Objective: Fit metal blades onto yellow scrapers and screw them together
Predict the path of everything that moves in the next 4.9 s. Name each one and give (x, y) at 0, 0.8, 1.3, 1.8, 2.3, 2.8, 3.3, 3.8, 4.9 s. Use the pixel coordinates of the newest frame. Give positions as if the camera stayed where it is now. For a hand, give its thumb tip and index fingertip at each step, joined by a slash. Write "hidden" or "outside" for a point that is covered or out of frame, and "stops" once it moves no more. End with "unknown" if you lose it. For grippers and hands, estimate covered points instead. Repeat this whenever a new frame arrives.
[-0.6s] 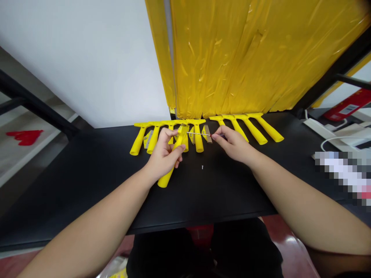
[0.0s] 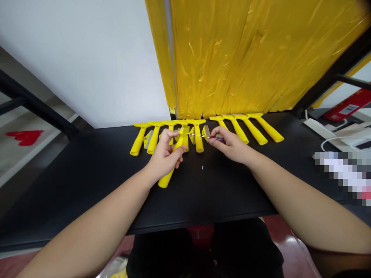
yellow scraper with blade: (176, 154) (176, 154) (175, 149) (177, 153) (177, 151) (183, 152) (179, 149) (178, 148) (170, 147)
small red-handled screwdriver: (206, 137) (207, 138) (208, 141) (207, 143) (209, 140) (209, 141) (208, 137) (209, 137) (221, 152)
left hand: (186, 147)/(176, 139) (186, 148)/(177, 139) (184, 152)/(179, 142) (188, 152)/(181, 142) (186, 151)/(181, 140) (186, 156)/(195, 150) (182, 154)/(189, 147) (183, 154)/(183, 143) (179, 147)/(175, 133)
right hand: (209, 139)/(212, 142) (210, 135)/(215, 147) (209, 135)/(218, 148) (205, 143)/(209, 149) (209, 148)/(215, 142) (207, 145)/(210, 141) (209, 140)/(211, 140) (209, 140)/(213, 139) (224, 161)/(229, 166)

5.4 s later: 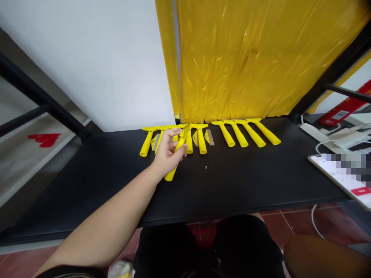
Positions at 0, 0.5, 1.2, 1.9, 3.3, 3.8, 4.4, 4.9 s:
yellow scraper with blade: (178, 150) (177, 152) (177, 154) (183, 162) (179, 155) stops
small silver screw: (206, 168) (206, 168) (199, 152) hidden hidden hidden hidden hidden
left hand: (186, 145)/(179, 136) (186, 144)/(176, 135) (188, 142)/(181, 135) (198, 152)/(191, 144) (189, 144)/(179, 137) stops

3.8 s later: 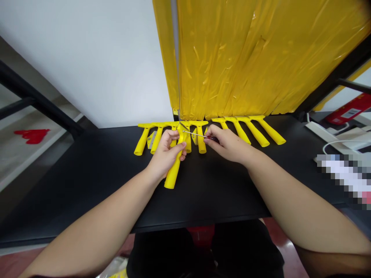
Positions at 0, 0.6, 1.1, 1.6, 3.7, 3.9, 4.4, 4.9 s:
yellow scraper with blade: (177, 156) (176, 155) (176, 155) (175, 154) (174, 150) stops
right hand: (205, 140)/(208, 141) (206, 138)/(208, 137) (205, 138)/(210, 135) (205, 138)/(208, 134) (204, 138)/(209, 134) (205, 133)/(207, 135) (206, 128)/(209, 138) (207, 127)/(209, 141)

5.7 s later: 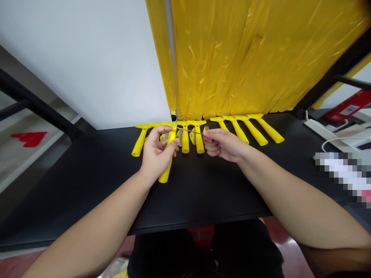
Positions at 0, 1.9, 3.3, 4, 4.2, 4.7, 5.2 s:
yellow scraper with blade: (170, 150) (174, 151) (210, 133) (212, 131) (211, 129) (211, 128) (214, 129)
small red-handled screwdriver: (197, 133) (198, 163) stops
left hand: (179, 140)/(171, 131) (179, 138)/(169, 132) (191, 158)/(193, 156) (220, 147)/(217, 142) stops

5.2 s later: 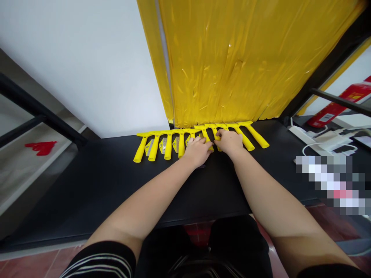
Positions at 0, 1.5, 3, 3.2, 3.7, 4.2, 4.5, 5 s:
yellow scraper with blade: (206, 137) (199, 141) stops
left hand: (212, 151)/(212, 146) (184, 158)/(188, 150) (197, 154)/(199, 144) (197, 156)/(198, 142) (190, 153)/(187, 139) (192, 149)/(187, 137) (191, 148)/(187, 138) (190, 146)/(188, 140)
right hand: (215, 140)/(217, 136) (194, 145)/(199, 141) (208, 155)/(202, 143) (206, 155)/(202, 141) (191, 156)/(189, 147) (192, 156)/(190, 146) (189, 155)/(190, 147) (191, 146)/(191, 140)

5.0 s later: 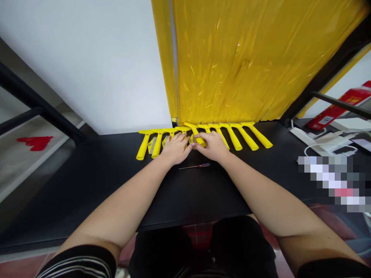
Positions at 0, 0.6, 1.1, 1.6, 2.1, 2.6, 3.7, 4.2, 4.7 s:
yellow scraper: (197, 136) (208, 128) (214, 125) (193, 131) (161, 146) (162, 148) (175, 162) stops
yellow triangular clamp plate: (203, 140) (203, 140) (203, 140) (203, 140) (203, 140) (201, 143) (200, 169) stops
left hand: (194, 144)/(191, 138) (198, 150)/(197, 145) (200, 153)/(197, 142) (189, 125)/(194, 130) (165, 136)/(167, 140) (166, 138)/(170, 141) (187, 164)/(183, 164) (187, 166)/(187, 165) (187, 169)/(185, 169)
right hand: (196, 144)/(194, 139) (210, 129)/(208, 126) (216, 125)/(214, 123) (201, 144)/(196, 135) (206, 141)/(203, 143) (204, 146)/(204, 151) (207, 170)/(198, 165) (206, 164)/(200, 163) (205, 160)/(201, 165)

